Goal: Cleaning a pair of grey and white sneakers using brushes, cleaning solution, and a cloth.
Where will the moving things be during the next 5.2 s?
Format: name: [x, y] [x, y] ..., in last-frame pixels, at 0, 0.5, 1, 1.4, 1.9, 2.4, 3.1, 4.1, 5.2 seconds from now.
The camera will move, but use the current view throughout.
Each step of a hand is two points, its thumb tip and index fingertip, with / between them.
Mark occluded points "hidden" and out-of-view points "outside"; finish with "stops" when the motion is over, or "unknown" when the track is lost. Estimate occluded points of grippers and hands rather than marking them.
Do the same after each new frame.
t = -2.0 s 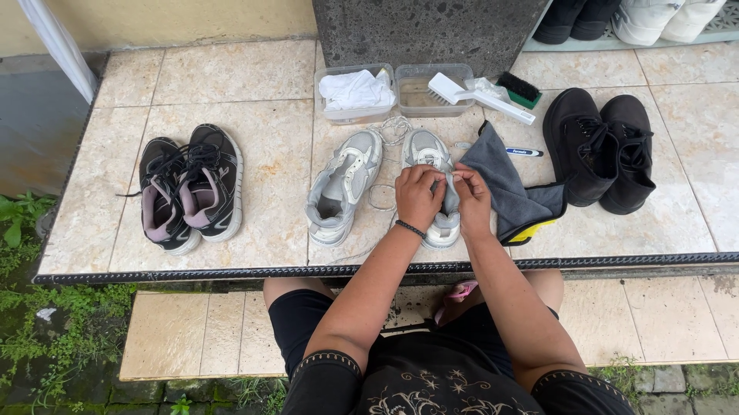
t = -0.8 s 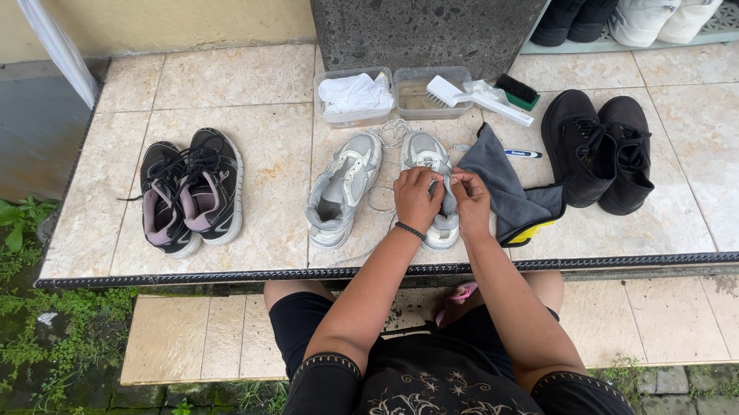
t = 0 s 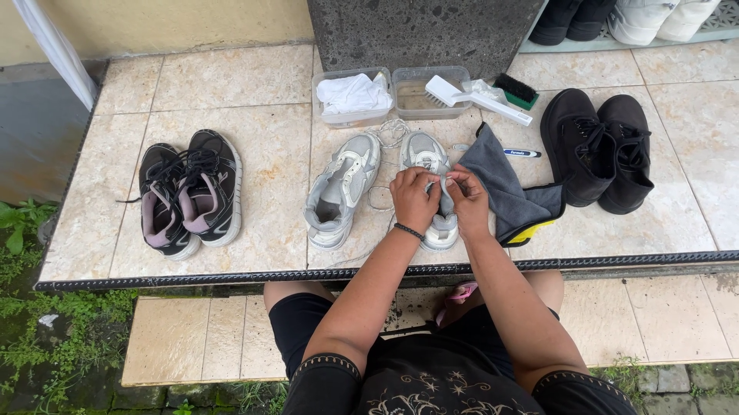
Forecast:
white shoelace: [445, 178] [449, 178] [450, 179] [450, 178] [455, 176] [461, 177] [472, 172] [453, 172] [453, 172]
left hand: [436, 182]/[436, 182] [451, 183]/[446, 171] [448, 184]/[447, 174] [447, 183]/[446, 173] [447, 183]/[445, 175] [448, 184]/[446, 176] [446, 184]/[444, 175] [445, 185]/[425, 160] [427, 192]/[415, 183]
right hand: [447, 180]/[448, 174] [457, 178]/[455, 175] [463, 180]/[461, 178] [451, 178]/[450, 174] [452, 176]/[454, 176] [451, 177]/[450, 176] [480, 166]/[473, 166] [449, 171]/[445, 172] [467, 167]/[462, 169]

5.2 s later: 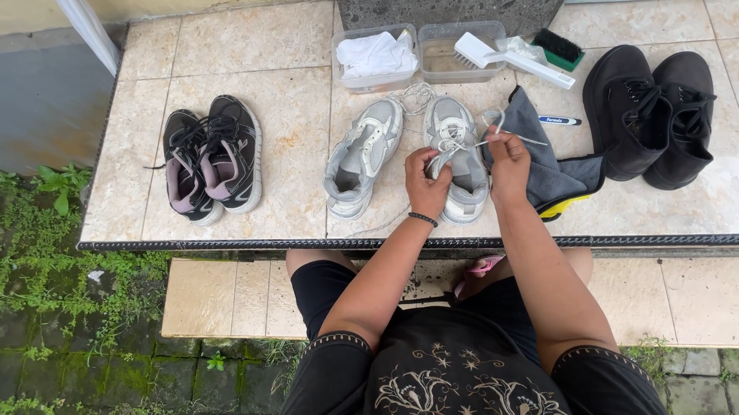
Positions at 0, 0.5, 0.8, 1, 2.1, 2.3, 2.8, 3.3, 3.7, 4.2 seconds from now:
left hand: [448, 163]/[435, 153] [448, 161]/[439, 154] [444, 161]/[438, 155] [441, 159]/[436, 153] [472, 154]/[467, 153] [464, 147]/[459, 143] [467, 154]/[465, 142] [459, 154]/[456, 149] [465, 149]/[462, 147] [452, 155]/[455, 147]
right hand: [493, 135]/[487, 138] [503, 135]/[495, 138] [492, 137]/[490, 142] [492, 138]/[490, 141] [472, 158]/[492, 141] [472, 156]/[491, 141] [470, 152]/[471, 141] [469, 148]/[472, 142] [468, 153]/[466, 141] [466, 151]/[464, 139]

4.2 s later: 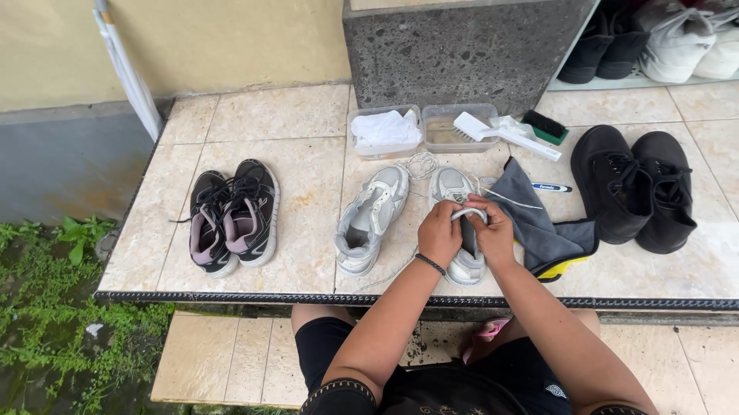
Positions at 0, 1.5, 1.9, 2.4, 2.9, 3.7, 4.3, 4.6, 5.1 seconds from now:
grey and yellow cloth: [538, 225] [538, 225] [538, 225] [538, 225] [530, 221] [530, 205] [529, 126] [458, 138] [354, 149]
blue and white toothbrush: [542, 186] [542, 186] [542, 186] [542, 186] [541, 187] [543, 167] [546, 141] [476, 155] [384, 145]
left hand: [455, 217]/[457, 210] [465, 210]/[457, 207] [443, 223]/[431, 205] [459, 235]/[439, 212] [486, 272]/[454, 224] [483, 271]/[459, 245] [481, 273]/[461, 248] [480, 273]/[460, 248] [476, 272]/[454, 244]
right hand: [467, 213]/[466, 203] [466, 207]/[467, 202] [482, 225]/[494, 206] [476, 231]/[479, 214] [529, 197]/[540, 179] [529, 175]/[530, 168] [557, 106]/[571, 83] [491, 120]/[493, 96] [360, 154]/[362, 129]

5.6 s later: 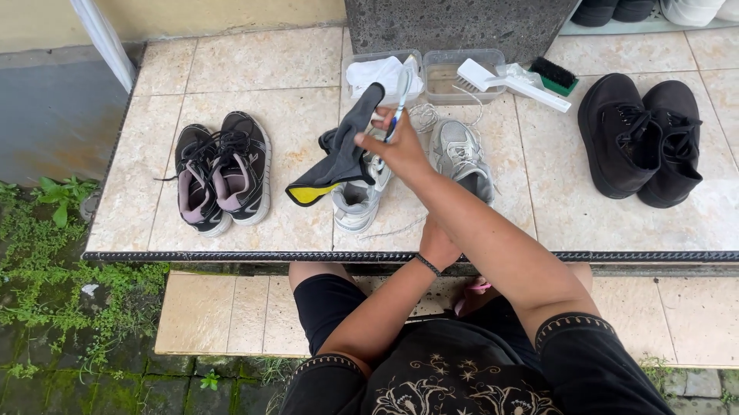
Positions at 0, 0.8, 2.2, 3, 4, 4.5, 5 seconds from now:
grey and white sneaker: [464, 168] [469, 177] [487, 187] stops
white shoelace: [464, 151] [464, 151] [479, 162] [490, 147] [492, 132] [485, 132] [483, 133]
blue and white toothbrush: [400, 106] [514, 142] [437, 140] stops
left hand: [474, 226]/[451, 209] [482, 225]/[459, 205] [472, 185]/[467, 179] [465, 125]/[472, 133] [498, 133]/[498, 131] [478, 111]/[479, 106] [479, 128]/[487, 118]
right hand: [356, 138]/[387, 124] [488, 146]/[486, 146] [485, 154]/[493, 150] [514, 120]/[520, 115] [497, 127]/[497, 100] [505, 137]/[511, 125] [486, 136]/[489, 123]

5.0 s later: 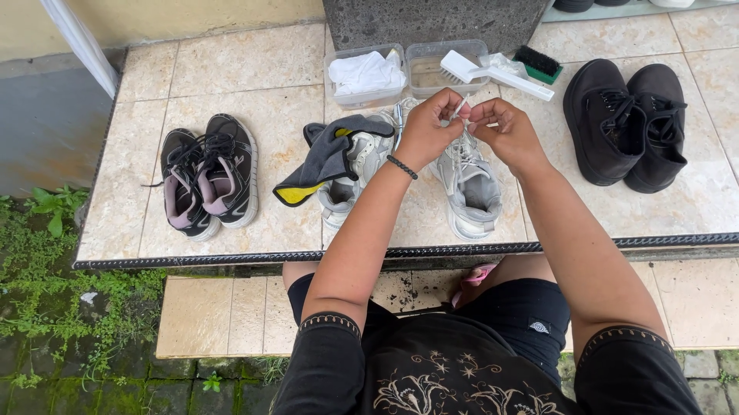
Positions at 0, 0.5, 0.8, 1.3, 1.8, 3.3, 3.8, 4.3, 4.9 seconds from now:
white shoelace: [464, 124] [464, 129] [464, 127] [463, 141] [462, 162] [472, 155] [485, 151] [476, 152] [475, 156]
left hand: [459, 120]/[467, 110] [451, 119]/[461, 112] [453, 118]/[457, 111] [416, 137]/[408, 125] [445, 180]/[446, 164] [465, 149]/[473, 144] [488, 162]/[487, 155] [472, 150]/[470, 144] [465, 160]/[472, 157]
right hand: [468, 127]/[470, 114] [469, 120]/[456, 118] [465, 128]/[458, 119] [527, 116]/[527, 110] [477, 159]/[469, 144] [496, 125]/[496, 140] [495, 114]/[497, 126] [467, 160]/[470, 146] [473, 155]/[474, 150]

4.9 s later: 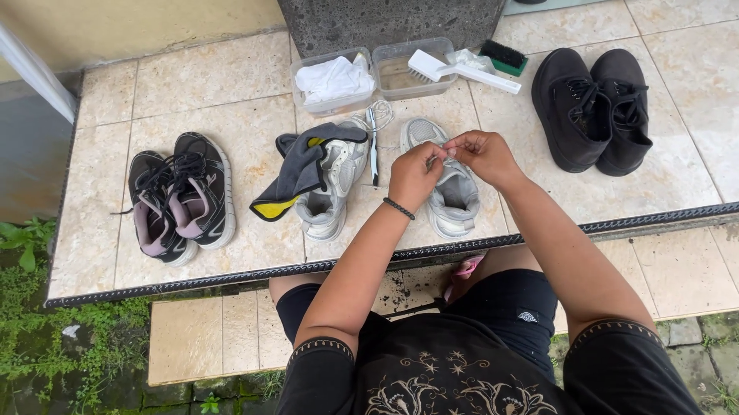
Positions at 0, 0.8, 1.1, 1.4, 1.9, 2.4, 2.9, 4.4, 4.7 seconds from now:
white shoelace: [447, 153] [450, 154] [446, 161] [444, 162] [444, 162] [444, 163] [441, 164] [506, 129] [506, 129]
left hand: [438, 159]/[444, 155] [447, 160]/[441, 160] [433, 172]/[428, 172] [429, 182]/[425, 183] [423, 182]/[422, 180] [420, 184]/[419, 182] [412, 183]/[412, 179] [421, 209]/[416, 190] [393, 192]/[392, 180]
right hand: [445, 153]/[445, 147] [455, 153]/[451, 152] [462, 149]/[460, 145] [464, 148]/[463, 151] [468, 148]/[469, 142] [467, 145]/[465, 146] [455, 160]/[458, 143] [517, 135]/[515, 111] [433, 179]/[424, 168]

